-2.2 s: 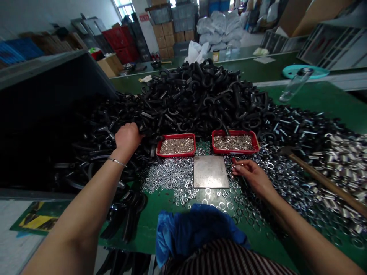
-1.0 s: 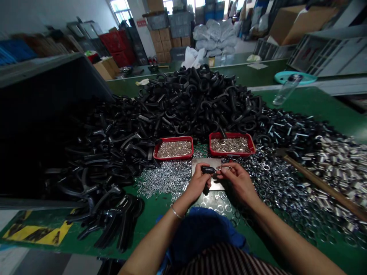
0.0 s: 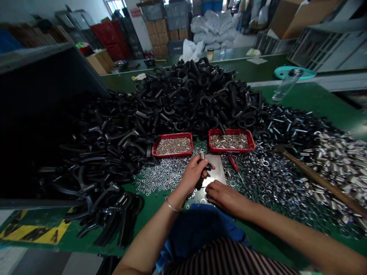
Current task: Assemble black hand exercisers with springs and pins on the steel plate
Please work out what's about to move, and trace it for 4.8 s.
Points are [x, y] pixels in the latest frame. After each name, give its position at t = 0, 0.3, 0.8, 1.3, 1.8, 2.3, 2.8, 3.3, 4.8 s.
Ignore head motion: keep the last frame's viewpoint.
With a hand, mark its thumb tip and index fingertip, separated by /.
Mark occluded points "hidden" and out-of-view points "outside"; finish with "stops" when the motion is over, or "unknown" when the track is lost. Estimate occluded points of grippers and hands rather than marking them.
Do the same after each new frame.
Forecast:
black exerciser handle with spring socket: [203, 173] [212, 174] [211, 180] [204, 179] [205, 181] [209, 181] [213, 183] [210, 180] [203, 185]
metal coil spring: [202, 157] [205, 162] [205, 164] [197, 159] [196, 161] [201, 161] [208, 162] [204, 160] [204, 173]
black-knobbed adjusting screw: hidden hidden hidden hidden [282, 137] [256, 154] [228, 176] [240, 169] hidden
left hand: [209, 158]/[209, 163] [212, 161]/[215, 164] [213, 165]/[215, 168] [205, 160]/[204, 165] [206, 161]/[204, 166] [209, 161]/[208, 165] [214, 163]/[215, 167] [210, 161]/[210, 165] [218, 176]/[212, 177]
right hand: [211, 195]/[210, 198] [225, 169]/[220, 168] [216, 178]/[217, 174] [267, 149]/[263, 145] [277, 145]/[279, 140] [255, 159]/[258, 155] [225, 177]/[226, 173] [243, 170]/[244, 167] [219, 184]/[218, 196]

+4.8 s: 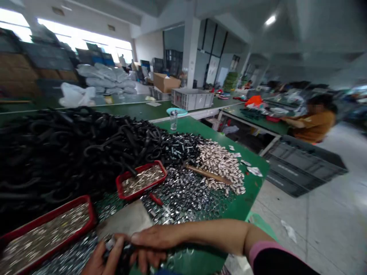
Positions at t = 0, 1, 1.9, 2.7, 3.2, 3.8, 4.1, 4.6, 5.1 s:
black exerciser handle with spring socket: [125, 256] [134, 233] [137, 232] [130, 219] [130, 219] [131, 218] [133, 223] stops
metal coil spring: [110, 244] [106, 229] [123, 217] [128, 213] [131, 211] [133, 209] [134, 209] hidden hidden
wooden-handled hammer: [206, 175] [206, 175] [206, 175] [199, 169] [200, 162] [162, 203] [160, 203] [159, 203] [153, 202]
left hand: [129, 234]/[128, 238] [112, 228]/[118, 230] [127, 219]/[127, 222] [137, 181]/[139, 183] [112, 198]/[112, 198] [125, 208]/[124, 214] [131, 210]/[128, 213] [135, 215]/[128, 207] [136, 231]/[120, 201]
right hand: [128, 248]/[141, 259] [122, 243]/[132, 242] [132, 238]/[134, 245] [199, 173]/[201, 170] [196, 171]/[199, 170] [158, 207]/[162, 206] [159, 210]/[161, 206] [160, 209]/[161, 203] [155, 205]/[153, 201]

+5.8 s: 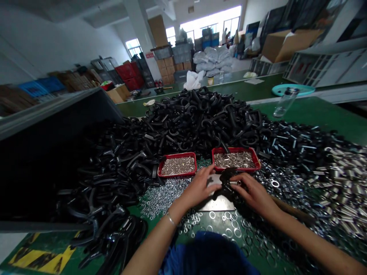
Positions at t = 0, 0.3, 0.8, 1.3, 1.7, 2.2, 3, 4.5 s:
black exerciser handle with spring socket: [221, 191] [232, 196] [229, 202] [230, 206] [226, 208] [222, 205] [220, 196] [210, 199]
black hooked exerciser handle: hidden hidden [203, 126] [215, 197] [213, 206] [211, 207] [213, 203] [211, 208]
metal coil spring: [234, 183] [244, 187] [244, 191] [235, 181] [229, 179] [223, 182] hidden hidden
wooden-handled hammer: [270, 199] [270, 199] [270, 199] [270, 199] [270, 199] [270, 199] [251, 190] [307, 196]
left hand: [218, 183]/[216, 162] [204, 147]/[212, 141] [207, 128]/[205, 126] [220, 173]/[218, 175] [214, 174]/[221, 182] [214, 175]/[219, 181] [214, 177]/[215, 181] [242, 209]/[244, 205]
right hand: [233, 185]/[231, 182] [244, 189]/[241, 184] [242, 191]/[236, 190] [233, 183]/[233, 186] [227, 183]/[232, 188] [223, 183]/[227, 189] [230, 186]/[227, 177] [244, 174]/[241, 173]

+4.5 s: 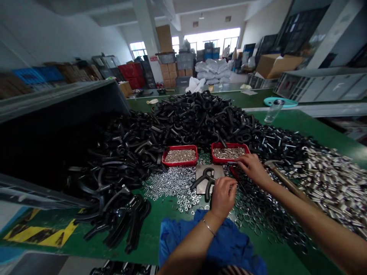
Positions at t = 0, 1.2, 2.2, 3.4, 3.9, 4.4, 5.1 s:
black exerciser handle with spring socket: [201, 180] [201, 180] [201, 180] [213, 182] stops
black hooked exerciser handle: [209, 185] [209, 185] [209, 169] stops
wooden-handled hammer: [288, 183] [288, 183] [288, 183] hidden [278, 168] [240, 171] [246, 176]
left hand: [236, 186]/[238, 183] [225, 151]/[225, 153] [206, 164]/[209, 162] [209, 174]/[209, 175] [213, 185]/[212, 174] [212, 184]/[212, 173] [212, 182]/[205, 166]
right hand: [238, 162]/[235, 162] [229, 153]/[229, 153] [222, 166]/[221, 168] unknown

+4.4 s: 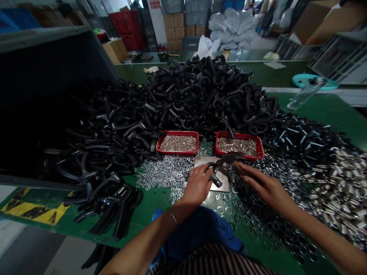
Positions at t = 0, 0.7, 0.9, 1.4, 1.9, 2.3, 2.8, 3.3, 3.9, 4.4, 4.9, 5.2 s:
black exerciser handle with spring socket: [215, 180] [214, 179] [210, 183] [208, 185] [207, 181] [208, 178] [208, 178] [207, 179] [208, 176] [205, 177] [202, 177] [202, 177]
black hooked exerciser handle: [212, 166] [211, 166] [207, 177] [221, 181] [219, 180] [220, 181] [219, 183] [219, 181] [218, 184] [216, 179] stops
wooden-handled hammer: [249, 173] [256, 182] [284, 182] [280, 183] stops
red-handled screwdriver: [239, 170] [239, 170] [239, 170] [237, 166] [233, 153] [232, 157] [218, 159] [232, 157] [221, 163] [253, 159] hidden hidden
left hand: [213, 181]/[214, 169] [213, 180]/[207, 160] [209, 171]/[206, 159] [211, 179]/[210, 171] [212, 179]/[210, 170] [212, 178]/[209, 169] [212, 179]/[209, 169] [212, 179]/[209, 169] [212, 179]/[209, 169] [211, 178]/[208, 170] [175, 142]/[176, 143] [173, 140]/[174, 140]
right hand: [246, 179]/[239, 164] [260, 185]/[253, 170] [286, 186]/[279, 175] [237, 170]/[242, 171] [227, 155]/[228, 156] [225, 158]/[225, 158] [212, 163]/[216, 161] [225, 160]/[227, 159] [215, 167]/[219, 164] [237, 165]/[237, 164] [208, 151]/[207, 153] [185, 144]/[186, 145]

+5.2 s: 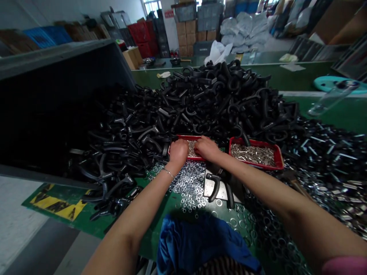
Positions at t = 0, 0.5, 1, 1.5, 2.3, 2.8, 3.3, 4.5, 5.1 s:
black exerciser handle with spring socket: [214, 186] [214, 186] [215, 191] [216, 191] [216, 193] [219, 197] [219, 190] stops
black hooked exerciser handle: [228, 189] [228, 189] [230, 189] [231, 190] [231, 194] [234, 200] [233, 197] [234, 193] [234, 193]
metal coil spring: hidden hidden hidden [220, 172] [218, 173] [221, 177] [224, 174] [227, 175] hidden
wooden-handled hammer: [301, 189] [301, 189] [301, 189] [301, 189] [301, 189] [301, 189] [301, 189] [355, 209] [251, 197]
left hand: [185, 146]/[185, 146] [192, 149]/[192, 150] [224, 179]/[221, 178] [220, 181]/[219, 179] [219, 182]/[219, 181] [219, 183]/[218, 183] [218, 186]/[219, 183] [210, 162]/[211, 160] [187, 144]/[187, 144]
right hand: [196, 150]/[198, 152] [203, 144]/[201, 144] [238, 183]/[239, 183] [230, 179]/[230, 181] [222, 181]/[222, 182] [225, 188]/[223, 186] [230, 188]/[225, 185] [327, 212]/[326, 203] [250, 199]/[252, 202]

